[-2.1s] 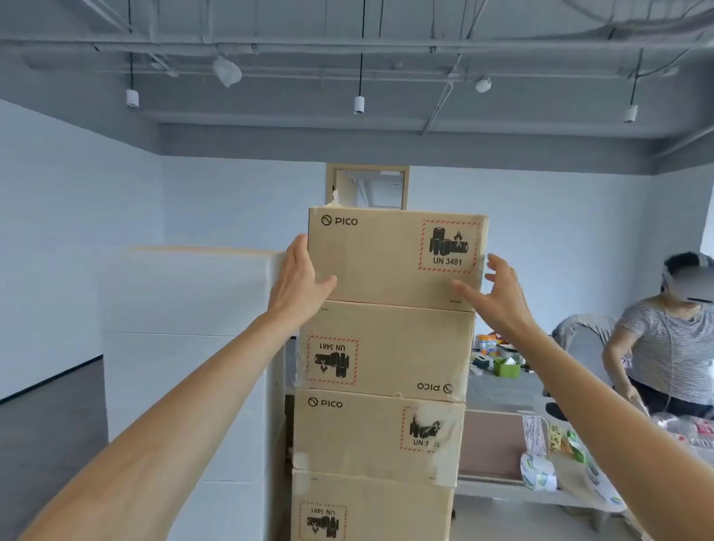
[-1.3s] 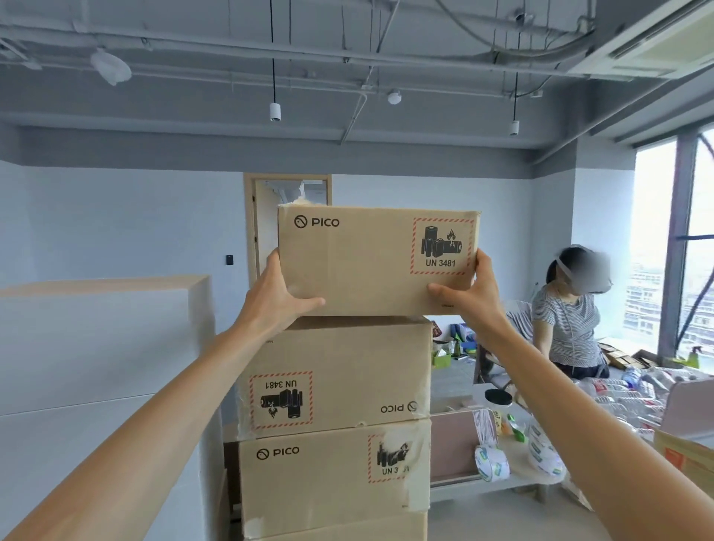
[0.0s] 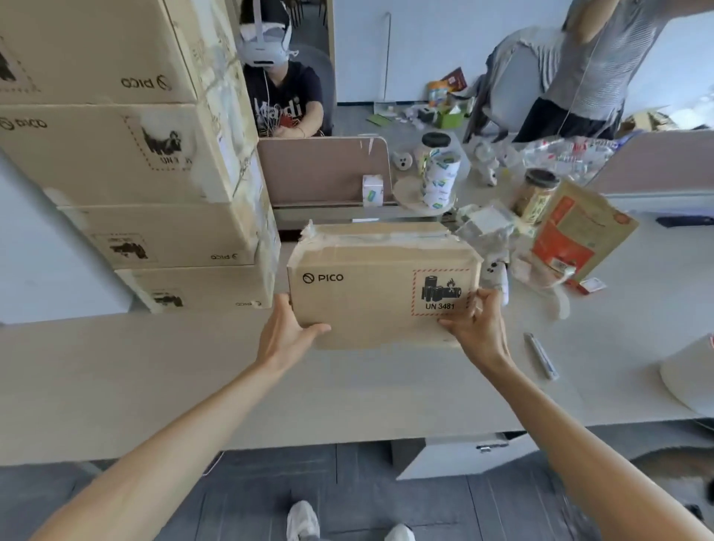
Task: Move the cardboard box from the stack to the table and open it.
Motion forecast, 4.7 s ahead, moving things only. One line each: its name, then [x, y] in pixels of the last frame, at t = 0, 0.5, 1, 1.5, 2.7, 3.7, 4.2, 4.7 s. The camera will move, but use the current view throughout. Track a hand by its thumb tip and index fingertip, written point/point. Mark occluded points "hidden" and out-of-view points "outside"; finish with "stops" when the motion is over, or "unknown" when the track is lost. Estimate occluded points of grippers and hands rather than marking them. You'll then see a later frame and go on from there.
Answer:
brown PICO cardboard box: [384, 290] [372, 310] [370, 315] [370, 318] [379, 352] [374, 329] [373, 314] [370, 312]
left hand: [330, 327]/[296, 305] [295, 337]/[300, 320] [322, 292]/[303, 292] [305, 290]/[308, 295] [316, 364]/[316, 352] [315, 290]/[325, 272] [317, 272]/[320, 245] [333, 307]/[331, 258]
right hand: [440, 324]/[470, 302] [441, 333]/[450, 342] [440, 294]/[451, 288] [440, 288]/[441, 292] [424, 360]/[423, 363] [423, 287]/[422, 252] [411, 274]/[412, 245] [373, 298]/[398, 250]

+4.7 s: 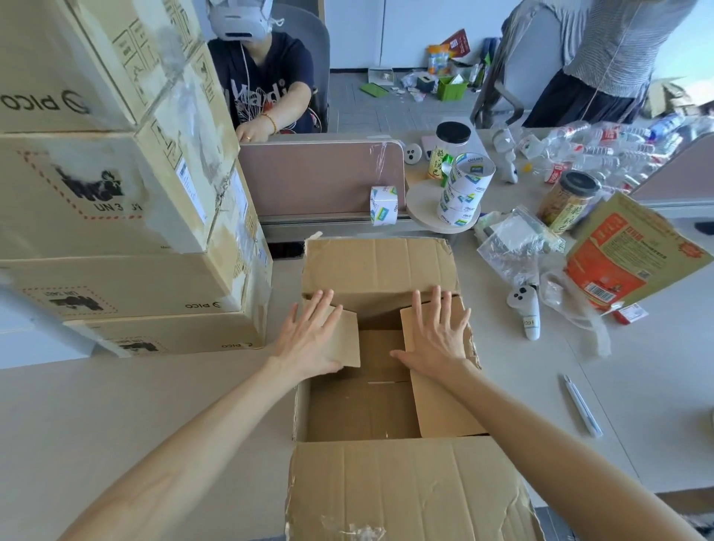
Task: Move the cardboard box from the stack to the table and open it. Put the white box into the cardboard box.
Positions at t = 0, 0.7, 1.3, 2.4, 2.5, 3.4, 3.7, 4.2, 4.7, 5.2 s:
brown PICO cardboard box: [390, 382] [393, 377] [389, 373] [393, 373] [398, 375] [407, 353] stops
left hand: [342, 365]/[337, 301] [277, 332]/[276, 288] [311, 370]/[322, 348] [303, 406]/[338, 370] [308, 411]/[343, 375] [309, 439]/[314, 399] [207, 484]/[203, 434] outside outside outside
right hand: [390, 350]/[420, 290] [433, 328]/[413, 283] [463, 357]/[456, 345] [540, 349]/[514, 336] [537, 350]/[513, 340] [448, 397]/[439, 381] [320, 413]/[311, 404] outside outside outside

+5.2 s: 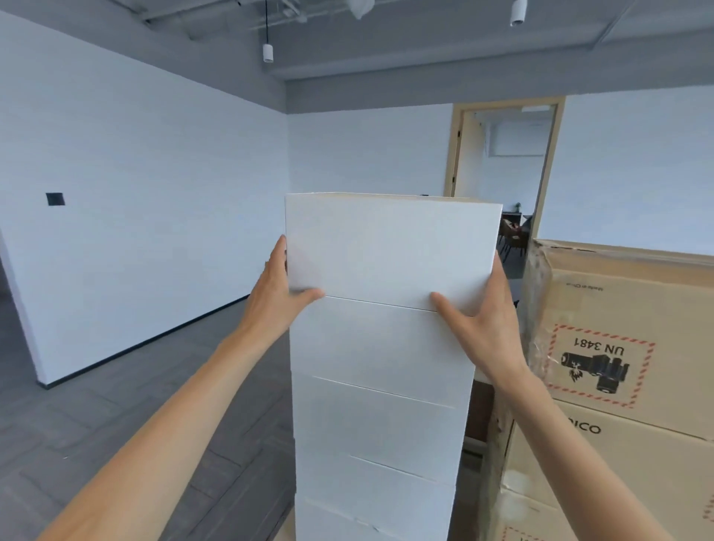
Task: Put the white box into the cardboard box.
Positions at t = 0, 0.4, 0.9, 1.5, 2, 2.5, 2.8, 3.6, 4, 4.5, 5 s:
white box: [390, 252] [391, 251] [374, 244] [435, 201] hidden hidden hidden hidden hidden outside outside
left hand: [325, 292]/[289, 241] [329, 272]/[308, 228] [319, 272]/[297, 219] [329, 259]/[287, 153] outside unknown
right hand: [434, 294]/[486, 249] [424, 275]/[469, 228] [418, 270]/[467, 220] [516, 286]/[653, 184] unknown

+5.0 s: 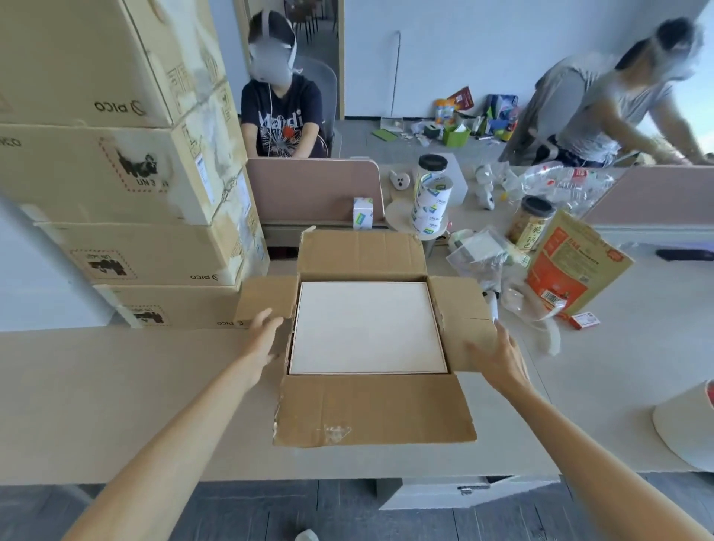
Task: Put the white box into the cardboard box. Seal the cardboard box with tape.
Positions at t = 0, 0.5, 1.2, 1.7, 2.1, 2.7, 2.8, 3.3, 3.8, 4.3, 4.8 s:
brown PICO cardboard box: [368, 340] [369, 337] [377, 341] [376, 338] [372, 336] [362, 333] [362, 330] [367, 327] [367, 323] [368, 330] [366, 338]
left hand: [281, 320]/[272, 307] [317, 290]/[312, 277] [361, 415]/[360, 382] [337, 433]/[348, 395] [329, 398]/[337, 380] [304, 320]/[317, 312] [306, 318]/[311, 304] [299, 318]/[299, 305] [309, 270]/[296, 262] [295, 243]/[310, 258] [334, 284]/[334, 290]
right hand: [464, 343]/[492, 322] [460, 314]/[481, 288] [428, 346]/[427, 332] [460, 309]/[474, 280] [419, 342]/[412, 318] [411, 327]/[413, 313] [413, 325]/[413, 307] [413, 320]/[412, 309] [422, 249]/[422, 260] [429, 250]/[419, 272] [397, 299]/[398, 291]

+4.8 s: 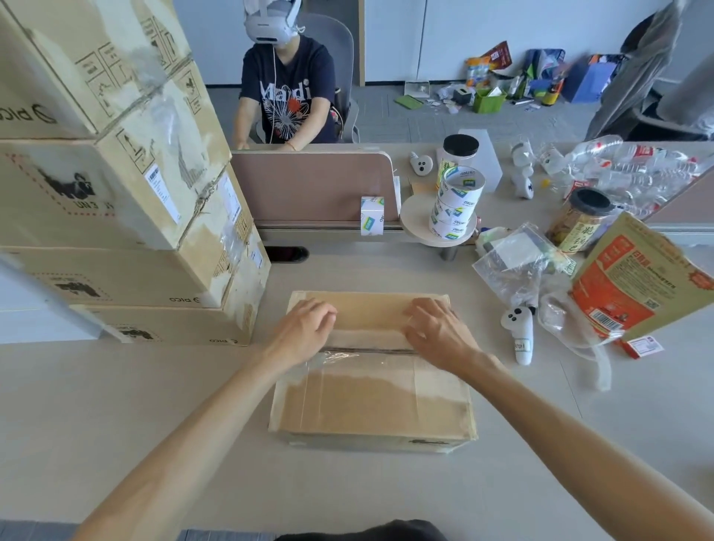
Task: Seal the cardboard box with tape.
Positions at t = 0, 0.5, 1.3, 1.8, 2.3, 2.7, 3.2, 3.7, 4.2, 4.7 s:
brown PICO cardboard box: [373, 368] [372, 367] [371, 364] [371, 363] [372, 362] [346, 369] stops
roll of clear packing tape: [373, 215] [373, 215] [373, 215] [373, 215] [373, 215] [373, 215] [373, 221] [371, 224] [392, 199] [393, 270]
left hand: [332, 314]/[333, 317] [336, 347]/[330, 311] [301, 358]/[310, 321] [321, 336]/[324, 310] [334, 308]/[338, 296] [345, 251]/[343, 234] [348, 211]/[353, 207] [354, 160]/[362, 162] [396, 118]/[399, 116] [369, 214]/[357, 199]
right hand: [410, 329]/[411, 317] [382, 348]/[386, 331] [403, 350]/[402, 310] [403, 331]/[403, 313] [396, 303]/[396, 303] [388, 256]/[389, 252] [380, 202]/[388, 195] [375, 191]/[372, 193] [400, 164]/[398, 174] [390, 238]/[386, 230]

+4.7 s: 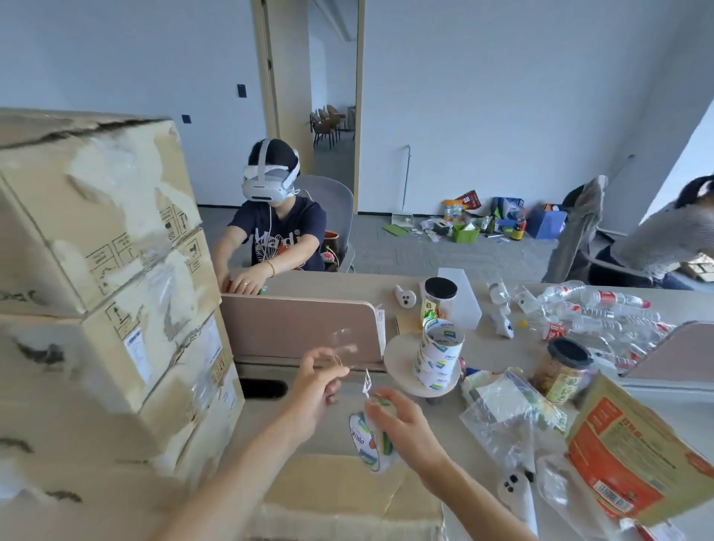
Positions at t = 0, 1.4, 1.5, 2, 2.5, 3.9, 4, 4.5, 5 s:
brown PICO cardboard box: [346, 502] [346, 502] [346, 502] [346, 502] [346, 502] outside outside outside outside
roll of clear packing tape: [373, 438] [294, 530] [293, 532] [297, 531] [294, 534] [296, 531] stops
left hand: [350, 375]/[338, 357] outside outside outside outside outside/[252, 520] outside/[254, 515] outside/[253, 530] outside/[272, 487]
right hand: [370, 407]/[366, 395] [268, 509]/[276, 512] [268, 508]/[276, 512] [271, 508]/[275, 512] [265, 509]/[272, 511] [262, 508]/[270, 499] [259, 509]/[267, 500] [277, 498]/[268, 503] [290, 507]/[320, 519]

